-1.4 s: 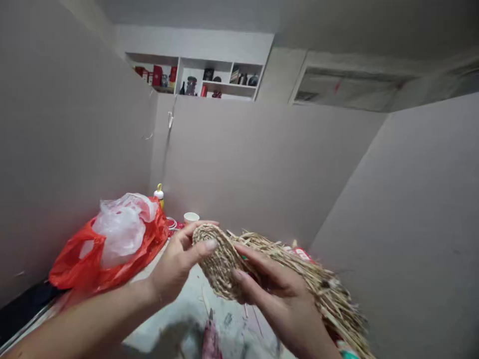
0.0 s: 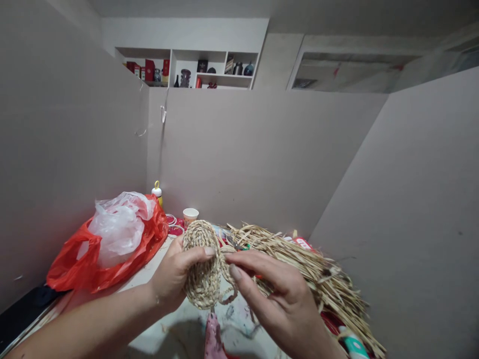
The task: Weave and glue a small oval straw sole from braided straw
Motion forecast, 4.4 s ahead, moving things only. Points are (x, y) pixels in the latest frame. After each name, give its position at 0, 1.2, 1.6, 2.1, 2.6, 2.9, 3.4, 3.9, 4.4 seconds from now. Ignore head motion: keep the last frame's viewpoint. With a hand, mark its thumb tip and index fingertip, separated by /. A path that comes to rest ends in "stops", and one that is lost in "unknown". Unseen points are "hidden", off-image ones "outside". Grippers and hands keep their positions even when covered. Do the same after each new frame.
oval braided straw sole: (202, 264) (207, 272) (211, 277) (208, 272) (195, 249) (211, 241) (221, 271) (216, 282) (219, 275)
left hand: (218, 250)/(216, 246) (221, 250)/(223, 255) (225, 257)/(227, 257) (221, 252)/(222, 252) (198, 228)/(196, 230) (207, 230)/(212, 225) (214, 251)/(221, 230) (229, 278)/(220, 276) (230, 269)/(232, 259)
right hand: (236, 269)/(224, 264) (234, 259)/(232, 259) (232, 258)/(229, 255) (236, 251)/(230, 246) (204, 275)/(205, 270) (222, 262)/(223, 267) (238, 282)/(233, 284) (232, 281)/(230, 285) (236, 267)/(226, 262)

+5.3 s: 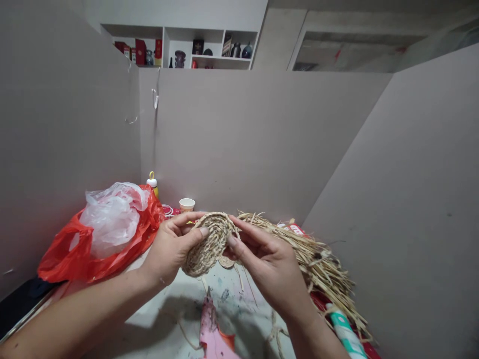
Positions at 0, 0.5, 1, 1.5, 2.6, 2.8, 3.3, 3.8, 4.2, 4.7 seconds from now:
oval braided straw sole: (208, 243) (208, 244) (206, 262) (195, 248) (134, 186) (134, 184) (159, 218) (190, 218) (216, 218) (197, 228)
left hand: (210, 229)/(210, 217) (208, 230)/(203, 220) (212, 225)/(223, 234) (191, 211)/(201, 211) (105, 168)/(115, 167) (101, 164)/(107, 164) (162, 184)/(163, 190) (183, 197)/(191, 206) (207, 227)/(209, 229) (188, 216)/(183, 220)
right hand: (229, 238)/(223, 218) (218, 239)/(222, 213) (218, 248)/(210, 220) (211, 249)/(206, 217) (214, 240)/(213, 236) (229, 211)/(230, 210) (201, 218)/(204, 215) unknown

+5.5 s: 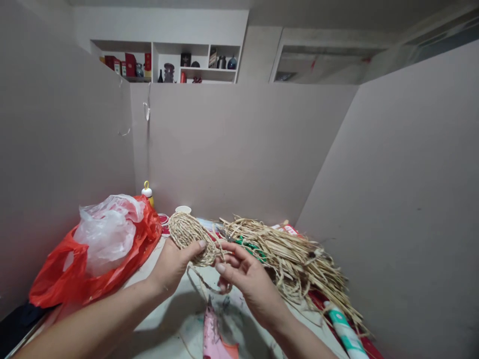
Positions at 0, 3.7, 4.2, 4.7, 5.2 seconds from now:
oval braided straw sole: (192, 238) (194, 275) (193, 275) (197, 277) (198, 280)
pink hot glue gun: (214, 340) hidden hidden hidden (254, 317)
left hand: (205, 240)/(203, 236) (205, 267)/(203, 278) (203, 266)/(202, 276) (204, 270)/(205, 277) (206, 274)/(208, 281)

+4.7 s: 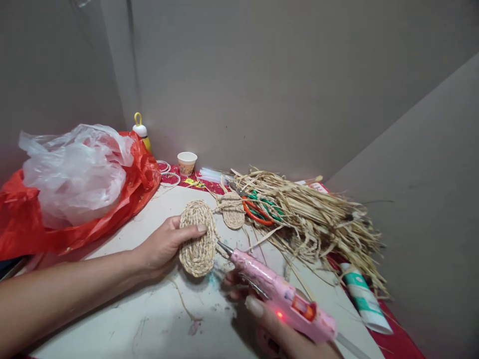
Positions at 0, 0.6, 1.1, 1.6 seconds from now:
left hand: (209, 231)/(209, 238) (212, 236)/(214, 244) (215, 239)/(213, 247) (214, 238)/(211, 247)

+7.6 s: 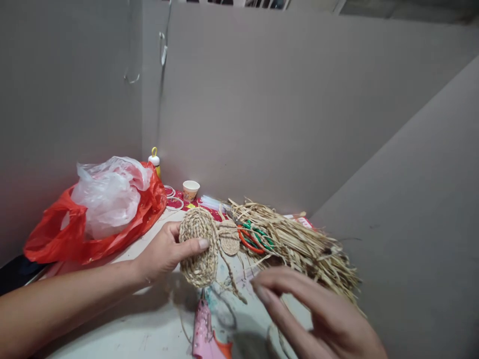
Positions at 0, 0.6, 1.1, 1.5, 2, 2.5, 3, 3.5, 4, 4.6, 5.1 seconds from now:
oval braided straw sole: (199, 247) (205, 243) (218, 243) (219, 241) (218, 241) (216, 242) (217, 245) (218, 248) (217, 249) (208, 236) (206, 233)
left hand: (211, 245)/(209, 248) (224, 237)/(220, 247) (238, 237)/(234, 245) (235, 232)/(231, 241) (232, 232)/(225, 243) (232, 232)/(220, 242) (234, 237)/(225, 246) (236, 241)/(232, 246) (232, 235)/(227, 245) (217, 223)/(216, 228) (217, 224)/(218, 230)
right hand: (259, 281)/(256, 291) (239, 243)/(240, 248) (251, 242)/(253, 254) (254, 249)/(250, 256) (252, 254)/(245, 254) (249, 255)/(241, 255) (252, 258)/(243, 249) (261, 264)/(256, 233) (273, 278)/(268, 240) (257, 272)/(251, 254) (241, 272)/(240, 253)

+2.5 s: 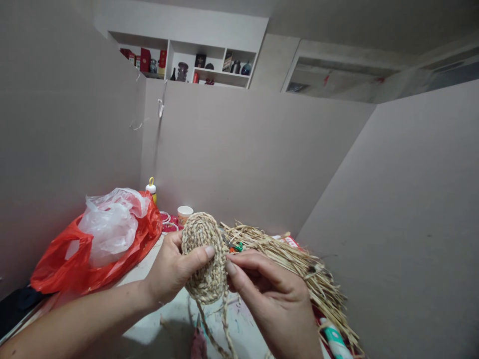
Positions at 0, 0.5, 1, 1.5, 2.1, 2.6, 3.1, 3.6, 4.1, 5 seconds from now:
oval braided straw sole: (204, 257) (205, 259) (205, 262) (204, 261) (197, 252) (196, 250) (197, 247) (194, 248) stops
left hand: (215, 249)/(208, 259) (216, 252)/(212, 261) (217, 254)/(216, 260) (213, 250)/(212, 259) (204, 242)/(204, 247) (204, 242)/(205, 248) (215, 250)/(213, 246) (212, 250)/(208, 249) (211, 250)/(212, 248) (205, 247)/(206, 251)
right hand: (228, 267)/(222, 266) (231, 269)/(221, 259) (236, 272)/(230, 248) (243, 281)/(233, 250) (233, 278)/(225, 261) (222, 279)/(220, 264) (222, 274)/(222, 258) (221, 283)/(223, 264) (228, 287)/(223, 265) (233, 292)/(225, 262)

